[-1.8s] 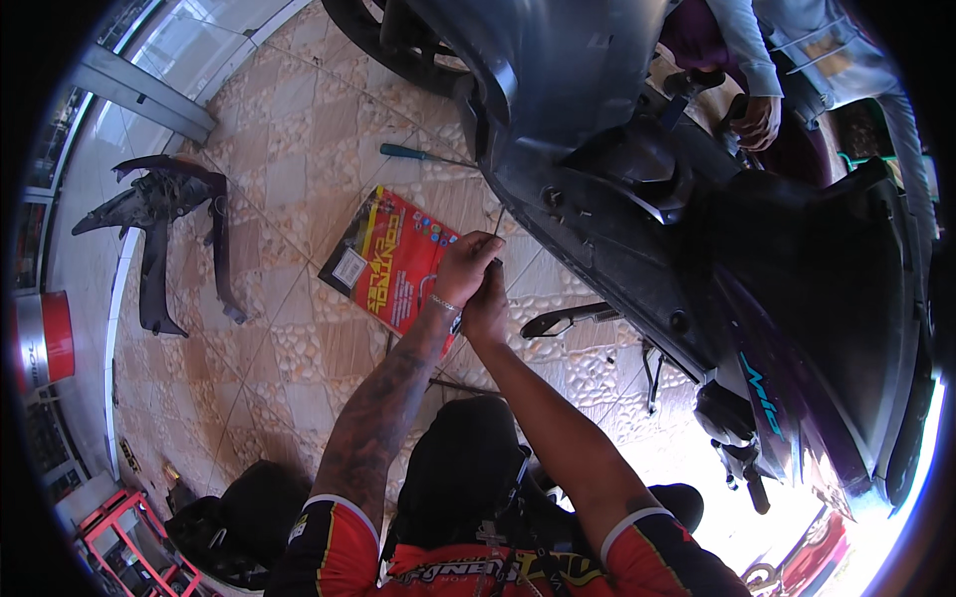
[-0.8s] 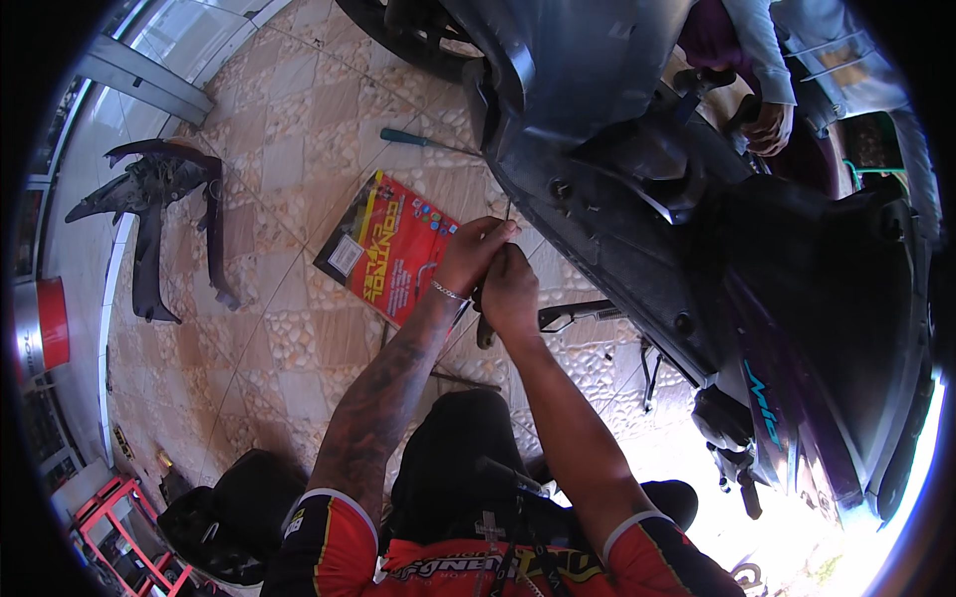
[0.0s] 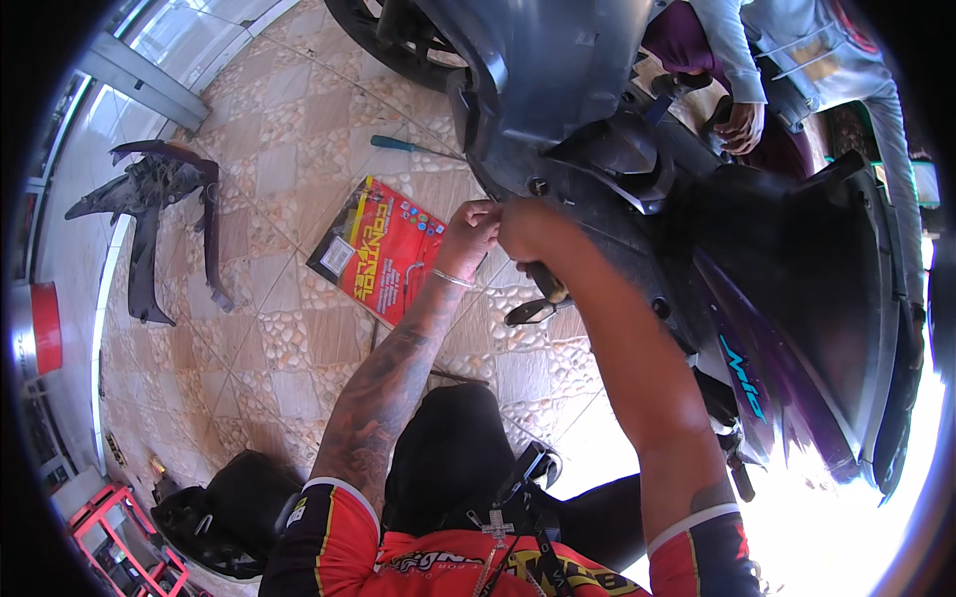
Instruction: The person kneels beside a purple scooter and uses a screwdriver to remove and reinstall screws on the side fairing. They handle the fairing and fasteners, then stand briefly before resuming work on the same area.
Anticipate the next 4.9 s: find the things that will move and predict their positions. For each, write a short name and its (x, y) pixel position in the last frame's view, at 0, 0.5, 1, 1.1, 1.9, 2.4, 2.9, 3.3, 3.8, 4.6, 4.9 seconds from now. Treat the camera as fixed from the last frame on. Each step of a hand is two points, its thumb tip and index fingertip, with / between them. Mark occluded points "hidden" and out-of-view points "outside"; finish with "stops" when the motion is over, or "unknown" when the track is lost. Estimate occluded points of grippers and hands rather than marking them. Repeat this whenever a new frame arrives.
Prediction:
black-handled screwdriver: (532, 264) (516, 279) (532, 379) (535, 386) (536, 400) stops
black scooter side stand: (538, 309) (538, 309) (538, 309) (538, 309) (559, 308) (584, 336) (651, 361) (656, 358) (644, 351) stops
left hand: (499, 213)/(498, 209) (503, 209)/(495, 205) (511, 223)/(496, 213) (513, 223)/(499, 212) (516, 233)/(500, 219) (518, 240)/(503, 223) (524, 241)/(510, 226) (526, 238)/(513, 227) (528, 240)/(515, 227) (533, 240)/(524, 229) (526, 246)/(513, 234)
right hand: (510, 236)/(511, 244) (505, 239)/(506, 244) (526, 391)/(531, 392) (532, 395)/(538, 390) (534, 300)/(538, 296) (562, 351)/(574, 326) (633, 365)/(653, 344) (656, 364)/(675, 354) (663, 368)/(682, 365) (541, 298)/(556, 259) (532, 291)/(545, 253)

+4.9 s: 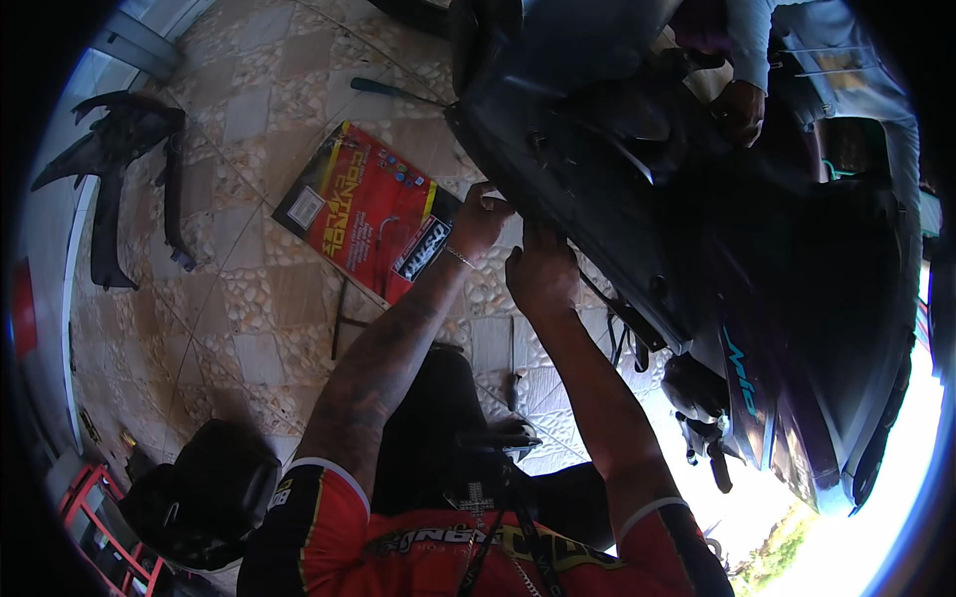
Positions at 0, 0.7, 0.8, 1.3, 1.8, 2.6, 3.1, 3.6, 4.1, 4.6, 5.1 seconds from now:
left hand: (514, 205)/(500, 191) (512, 203)/(500, 186) (510, 204)/(498, 186) (497, 197)/(488, 182) (455, 232)/(444, 222) (443, 371)/(423, 321) (422, 376)/(397, 328) (420, 391)/(397, 338) (415, 390)/(390, 336) (416, 397)/(387, 341) (411, 389)/(385, 337)
right hand: (518, 255)/(536, 214) (524, 366)/(539, 332) (527, 391)/(538, 364) (615, 510)/(626, 495) (524, 465)/(523, 459) unknown

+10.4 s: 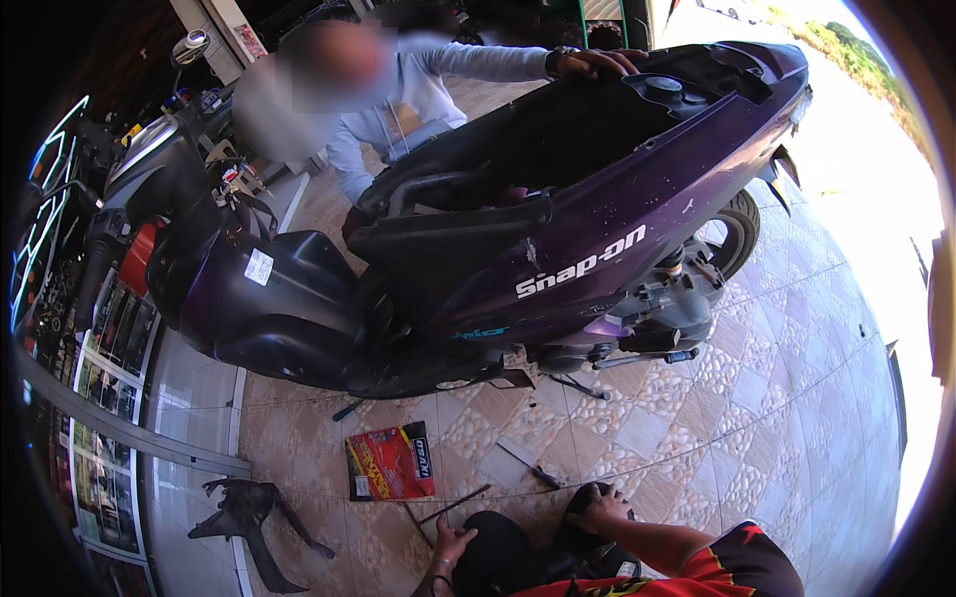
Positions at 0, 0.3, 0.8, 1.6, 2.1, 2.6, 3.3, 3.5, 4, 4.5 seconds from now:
left hand: (476, 532)/(442, 516) (475, 530)/(442, 515) (458, 521)/(427, 511) (442, 514)/(420, 508) (432, 515)/(410, 514) (419, 513)/(391, 512) (407, 504)/(382, 507) stops
right hand: (569, 516)/(597, 485) (569, 517)/(598, 486) (574, 516)/(601, 482) (581, 515)/(605, 478) (592, 512)/(613, 479) (596, 512)/(612, 481) (406, 430)/(390, 401) (402, 420)/(391, 390) (417, 381)/(415, 372) (426, 378)/(422, 354)

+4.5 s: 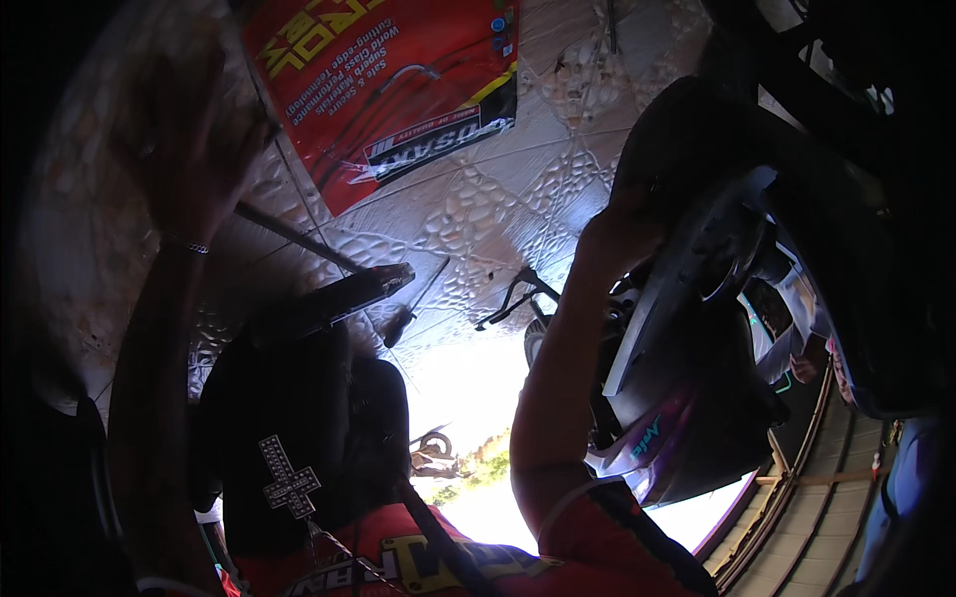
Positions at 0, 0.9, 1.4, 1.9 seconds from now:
left hand: (265, 116)/(227, 51) (247, 117)/(206, 50) (241, 122)/(204, 49) (246, 233)/(215, 150)
right hand: (614, 191)/(652, 205) (451, 306)/(509, 256) (448, 373)/(453, 359) (595, 516)/(606, 512)

